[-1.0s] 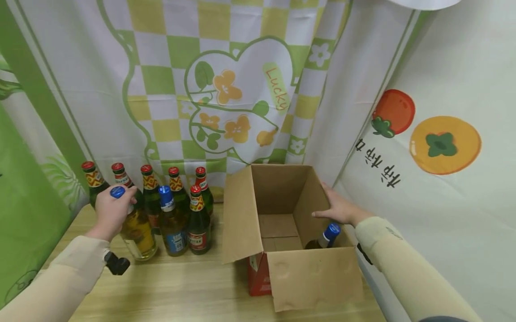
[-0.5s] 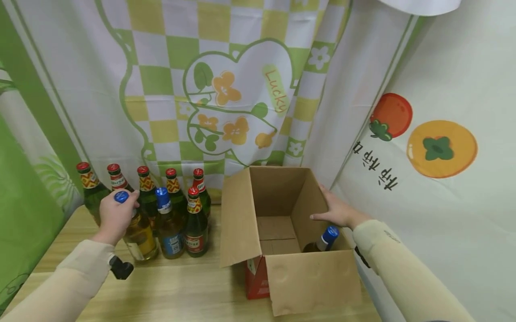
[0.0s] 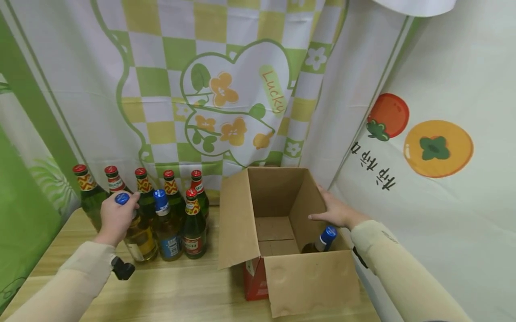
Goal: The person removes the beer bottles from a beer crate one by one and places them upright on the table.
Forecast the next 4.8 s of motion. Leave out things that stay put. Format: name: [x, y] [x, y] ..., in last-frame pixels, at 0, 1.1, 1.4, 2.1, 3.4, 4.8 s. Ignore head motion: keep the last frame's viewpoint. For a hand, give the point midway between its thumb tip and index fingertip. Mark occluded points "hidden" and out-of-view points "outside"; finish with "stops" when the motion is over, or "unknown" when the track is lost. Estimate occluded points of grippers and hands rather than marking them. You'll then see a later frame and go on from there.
clear beer bottle with blue cap: [317, 245] [317, 245] [317, 245] [317, 245] [322, 237] [250, 132]
left hand: [143, 196] [135, 169] [183, 149] [321, 205] [337, 236] [252, 51]

